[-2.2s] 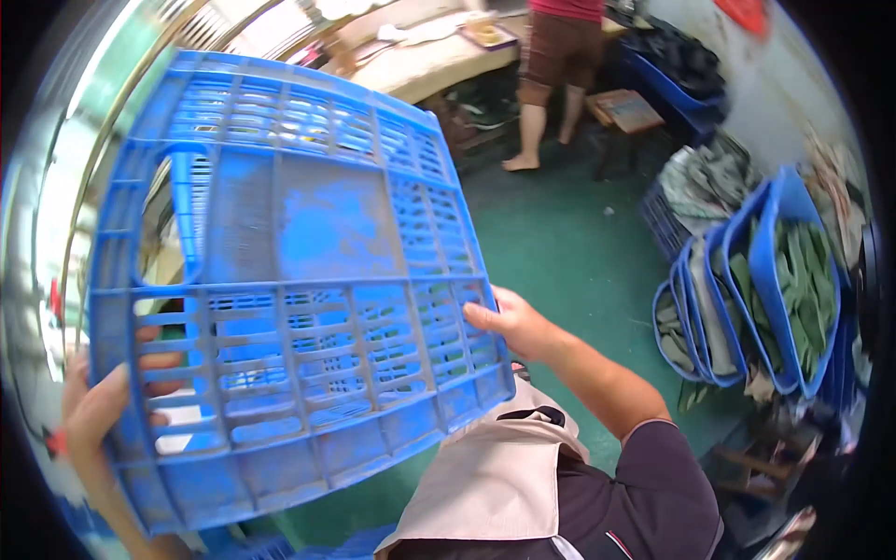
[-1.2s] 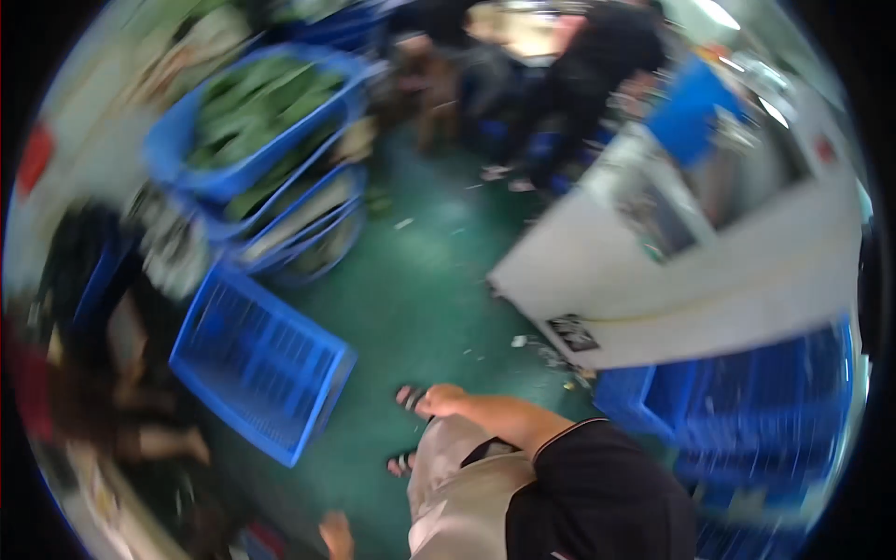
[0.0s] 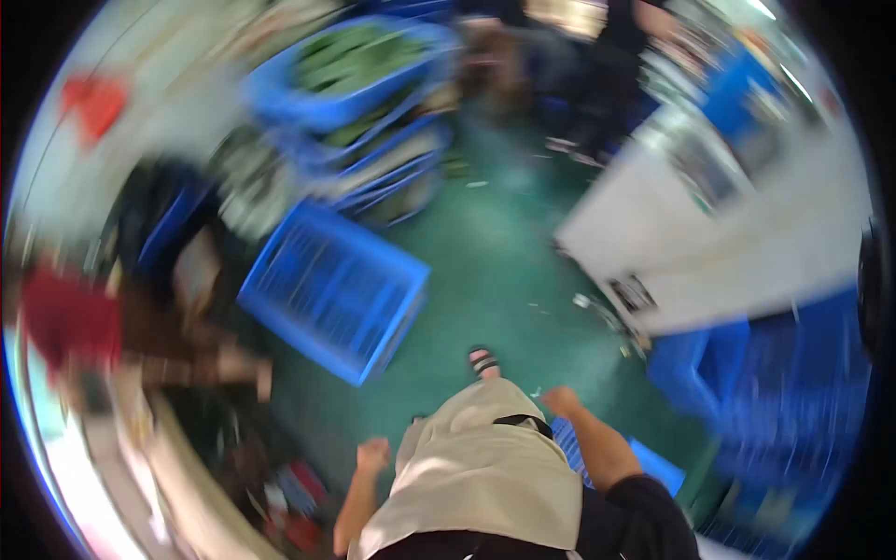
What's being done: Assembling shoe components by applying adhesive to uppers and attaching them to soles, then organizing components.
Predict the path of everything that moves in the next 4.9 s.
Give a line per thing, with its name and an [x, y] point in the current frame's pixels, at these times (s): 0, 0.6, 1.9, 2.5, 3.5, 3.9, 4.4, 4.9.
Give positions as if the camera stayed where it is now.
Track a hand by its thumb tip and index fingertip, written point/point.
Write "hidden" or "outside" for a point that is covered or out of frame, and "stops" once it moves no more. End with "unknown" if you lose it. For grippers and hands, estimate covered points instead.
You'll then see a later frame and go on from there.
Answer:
blue plastic crate: [574, 448] hidden [595, 492] [547, 468] [293, 356] [306, 314] [281, 282] [285, 277]
left hand: [378, 449]/[382, 455] [315, 487]/[324, 489] [419, 454]/[424, 458] [337, 515]/[336, 510] [250, 444]/[245, 433] [236, 385]/[234, 379] [190, 345]/[194, 345] [158, 324]/[161, 328]
right hand: [539, 404]/[542, 400] [348, 347]/[358, 343] [650, 497]/[660, 507] [598, 493]/[605, 487] [381, 433]/[384, 410] [348, 403]/[357, 389] [286, 366]/[294, 353] [264, 348]/[273, 349]

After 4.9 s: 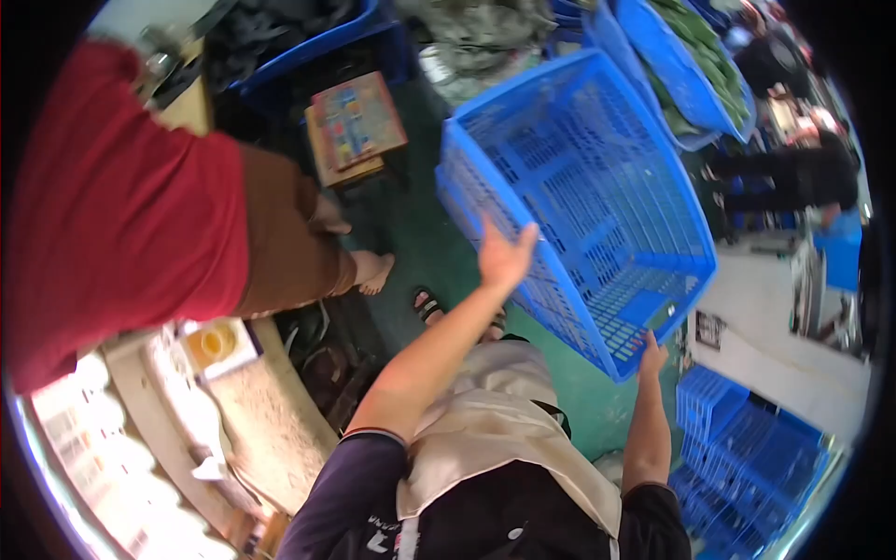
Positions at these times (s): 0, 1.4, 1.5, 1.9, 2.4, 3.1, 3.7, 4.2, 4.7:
blue plastic crate: [578, 213] [573, 231] [574, 222] [458, 153] [458, 153] [458, 153] [458, 153] hidden hidden
wooden stool with colorful printed top: [356, 126] [363, 117] [355, 121] [338, 121] [349, 132] [346, 118] [324, 112] [214, 110] hidden
left hand: [532, 232]/[488, 221] [406, 113]/[399, 120] [383, 121]/[373, 127] [311, 131]/[297, 141] [287, 152]/[287, 160] [191, 172]/[177, 187] unknown
right hand: [649, 331]/[647, 331] [663, 278]/[684, 279] [650, 186]/[671, 177] [370, 30]/[383, 16] [351, 108]/[364, 92] [345, 90]/[349, 95] [319, 118]/[313, 85] [202, 120]/[197, 101] [113, 134]/[104, 134]

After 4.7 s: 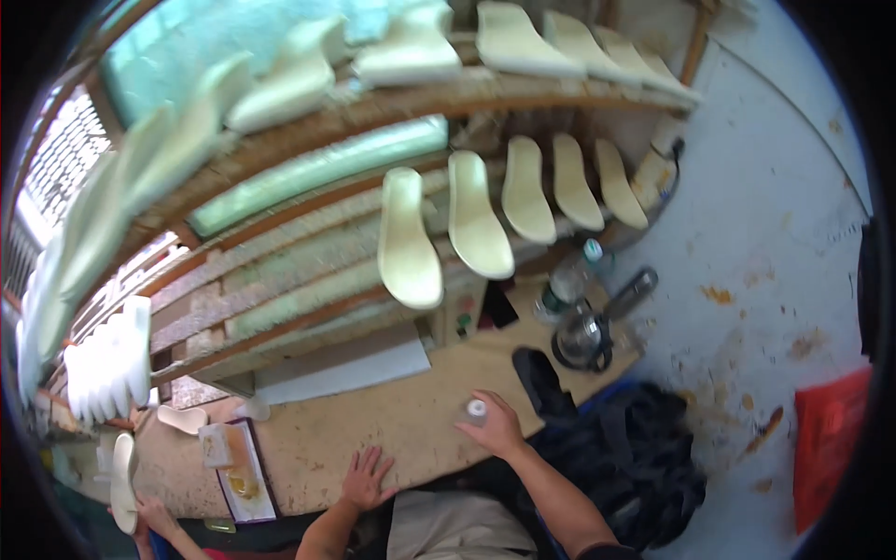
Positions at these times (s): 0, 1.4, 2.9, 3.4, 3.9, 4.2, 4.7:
clear squeeze bottle with white cap: [475, 413] hidden [498, 381] stops
white wedge sole: hidden [746, 172] [384, 389] [386, 366] [349, 347] [312, 354] [312, 354]
white wedge sole: [526, 192] [526, 192] [526, 192] [533, 187] [520, 437] [365, 401] [318, 376]
left hand: [398, 489]/[391, 459] [780, 250]/[741, 191] [326, 334]/[324, 332] [351, 389]/[349, 389] [343, 341]/[338, 340] [311, 376]/[310, 376] [322, 459]/[325, 456]
right hand: [464, 425]/[474, 394] [770, 392]/[787, 355] [424, 368]/[425, 363] [555, 231]/[544, 211] [602, 458]/[592, 451] [397, 433]/[376, 421] [328, 406]/[326, 400]

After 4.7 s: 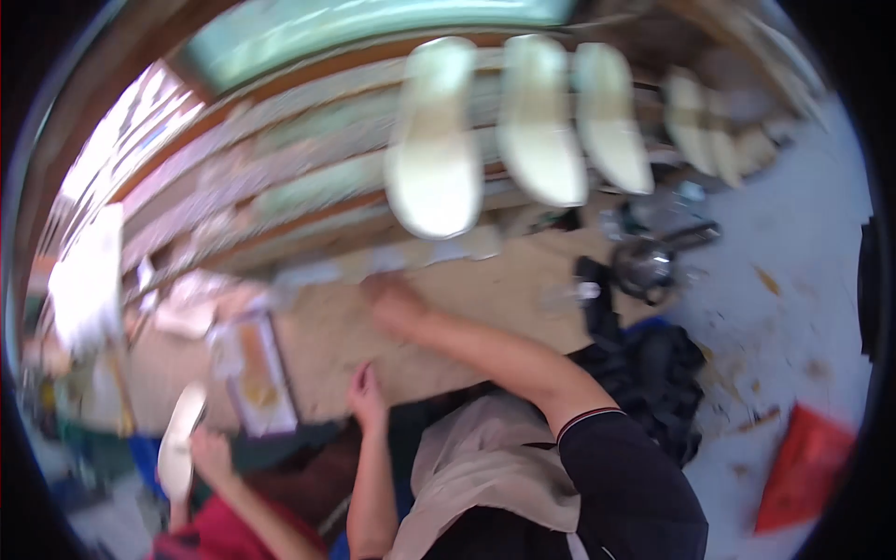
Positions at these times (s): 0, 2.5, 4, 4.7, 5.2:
white wedge sole: [687, 120] [282, 295] hidden [294, 255] [294, 255]
white wedge sole: hidden [496, 323] [508, 325] [508, 325] [518, 320]
white wedge sole: [722, 139] [722, 139] [744, 322] [435, 343] [446, 334]
left hand: [366, 375]/[367, 369] [298, 249]/[292, 239] [455, 424]/[446, 417] [428, 476]/[425, 476] [441, 488]/[422, 484]
right hand: [379, 310]/[376, 301] [537, 388]/[536, 374] [804, 396]/[806, 374] [476, 408]/[470, 395] [516, 382]/[503, 356]

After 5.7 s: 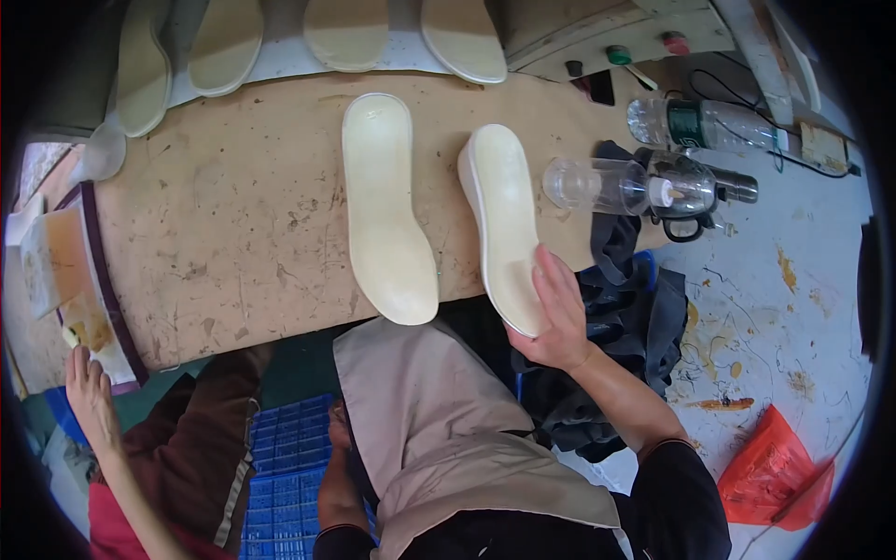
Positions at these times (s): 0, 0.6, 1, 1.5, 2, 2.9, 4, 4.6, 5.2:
white wedge sole: [504, 228] [495, 197] [499, 221] [499, 221] [505, 239] [459, 463] [404, 427] [399, 451] [395, 467]
black sandal upper: [615, 224] [615, 224] [626, 239] [541, 444] [387, 478] [342, 480] [368, 431] [362, 450] [388, 438]
left hand: [338, 410]/[326, 401] [310, 394]/[316, 391] [299, 378]/[298, 372] [452, 545]/[448, 549] [402, 527]/[385, 520] [364, 535]/[356, 525] [364, 467]/[374, 448] [369, 481]/[377, 462] [380, 496]/[388, 476]
right hand: [515, 317]/[534, 268] [492, 311]/[520, 251] [636, 264]/[646, 238] [567, 504]/[573, 491] [538, 369]/[539, 355] [498, 499]/[479, 489] [425, 472]/[412, 454] [419, 486]/[416, 469] [417, 482]/[420, 467]

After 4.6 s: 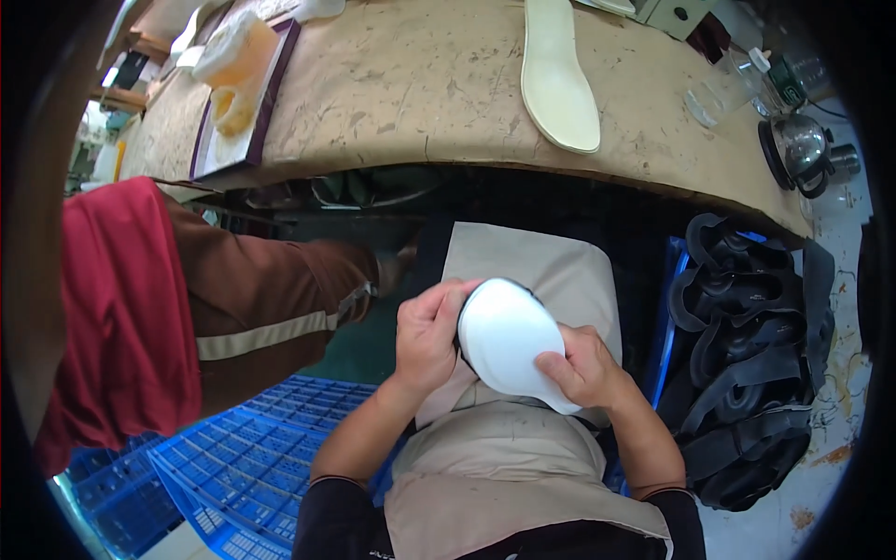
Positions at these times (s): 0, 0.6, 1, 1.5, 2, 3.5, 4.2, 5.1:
white wedge sole: [515, 344] [499, 374] [616, 313] [552, 317] [529, 311] [546, 319] [553, 317] [559, 279]
black sandal upper: [465, 329] [529, 326] [569, 284] [491, 318] [489, 332] [493, 333] [501, 331] [496, 288]
left hand: [464, 296]/[486, 286] [467, 346]/[492, 324] [472, 322]/[488, 271] [465, 250]/[486, 231] [468, 246]/[495, 242] [489, 283]/[504, 277] [514, 343]/[518, 336] [520, 349]/[506, 294]
right hand: [535, 361]/[534, 352] [527, 387]/[538, 373] [701, 330]/[619, 246] [553, 366]/[541, 298] [535, 358]/[527, 299] [541, 370]/[532, 302] [536, 371]/[536, 300] [554, 348]/[566, 261]

